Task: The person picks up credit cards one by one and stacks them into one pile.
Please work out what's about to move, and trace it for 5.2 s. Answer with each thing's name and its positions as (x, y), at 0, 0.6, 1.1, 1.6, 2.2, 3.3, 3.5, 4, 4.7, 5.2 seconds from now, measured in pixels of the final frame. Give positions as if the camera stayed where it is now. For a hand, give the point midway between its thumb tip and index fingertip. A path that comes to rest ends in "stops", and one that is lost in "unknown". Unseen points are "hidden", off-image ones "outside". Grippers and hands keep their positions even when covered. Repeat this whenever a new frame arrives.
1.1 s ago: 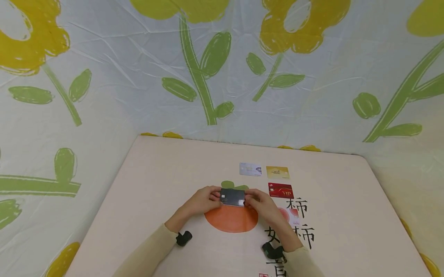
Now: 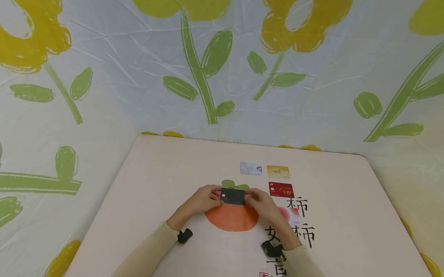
left hand: (230, 196) (231, 191) (234, 179) (243, 168) (248, 165) (249, 166) (249, 165) (250, 166) (247, 166) (240, 170)
right hand: (252, 195) (254, 194) (264, 182) (270, 169) (268, 168) (268, 168) (268, 168) (269, 168) (269, 167) (265, 172)

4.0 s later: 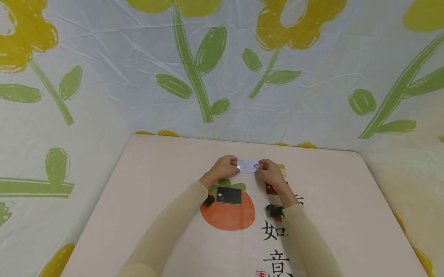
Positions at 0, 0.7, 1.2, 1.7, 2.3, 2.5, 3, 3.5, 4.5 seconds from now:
silver-white credit card: (248, 166) (246, 166) (241, 170) (233, 177) (229, 185) (229, 187) (229, 192) stops
left hand: (246, 165) (243, 164) (237, 168) (228, 175) (223, 184) (223, 186) (224, 190) (223, 193) (224, 194)
right hand: (266, 166) (265, 165) (261, 170) (254, 176) (249, 184) (249, 186) (249, 190) stops

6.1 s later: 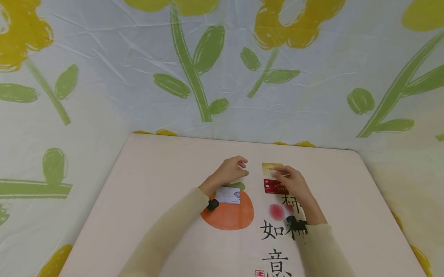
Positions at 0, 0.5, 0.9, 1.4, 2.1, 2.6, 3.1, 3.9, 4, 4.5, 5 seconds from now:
gold credit card: (272, 168) (272, 168) (272, 168) (272, 169) (273, 168) (273, 168) (272, 166) (257, 167) (255, 168) (238, 173) (227, 179)
left hand: (255, 168) (266, 166) (268, 167) (270, 167) (271, 167) (270, 167) (270, 165) (253, 165) (250, 165) (233, 171) (222, 177)
right hand: (283, 172) (292, 167) (290, 169) (289, 169) (291, 169) (290, 168) (290, 167) (278, 167) (275, 167) (259, 172) (248, 178)

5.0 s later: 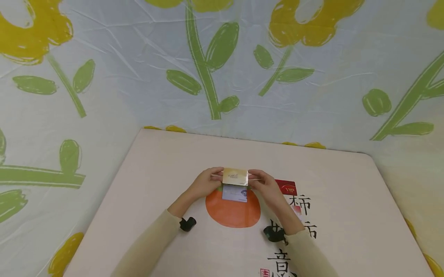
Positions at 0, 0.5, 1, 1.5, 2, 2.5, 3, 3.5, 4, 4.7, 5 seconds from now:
gold credit card: (235, 177) (234, 183) (236, 189) (237, 189) (236, 190) (237, 190) (237, 192) (240, 195) stops
left hand: (230, 175) (228, 182) (229, 188) (231, 189) (231, 191) (232, 191) (232, 191) (237, 185) (265, 182) (282, 183) (281, 184)
right hand: (257, 177) (256, 183) (255, 189) stops

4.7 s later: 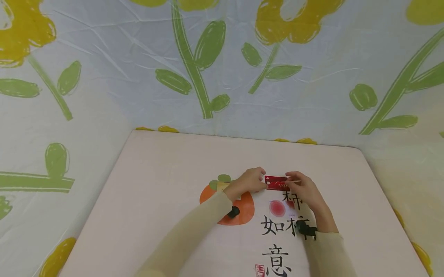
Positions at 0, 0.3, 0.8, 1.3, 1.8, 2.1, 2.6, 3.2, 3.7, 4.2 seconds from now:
red VIP card: (277, 183) (277, 183) (277, 183) (276, 183) (277, 183) (277, 183) (276, 181) (274, 181) (265, 178) (248, 180)
left hand: (274, 180) (273, 180) (273, 182) (272, 182) (272, 183) (274, 184) (278, 185) (276, 180) (262, 174) (245, 176)
right hand: (293, 177) (294, 180) (293, 182) (294, 182) (295, 181) (295, 181) (296, 179) (296, 178) (287, 177) (270, 179)

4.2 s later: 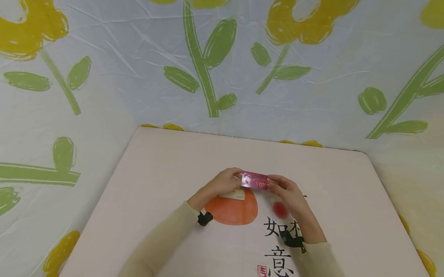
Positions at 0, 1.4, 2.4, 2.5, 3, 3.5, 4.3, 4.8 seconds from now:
red VIP card: (255, 181) (232, 188) stops
left hand: (250, 176) (228, 184) (229, 187) (229, 186) (229, 187) (228, 186) (239, 189) (262, 197)
right hand: (275, 180) (253, 186) (252, 187) (252, 187) (252, 188) (253, 188) (268, 187) (288, 192)

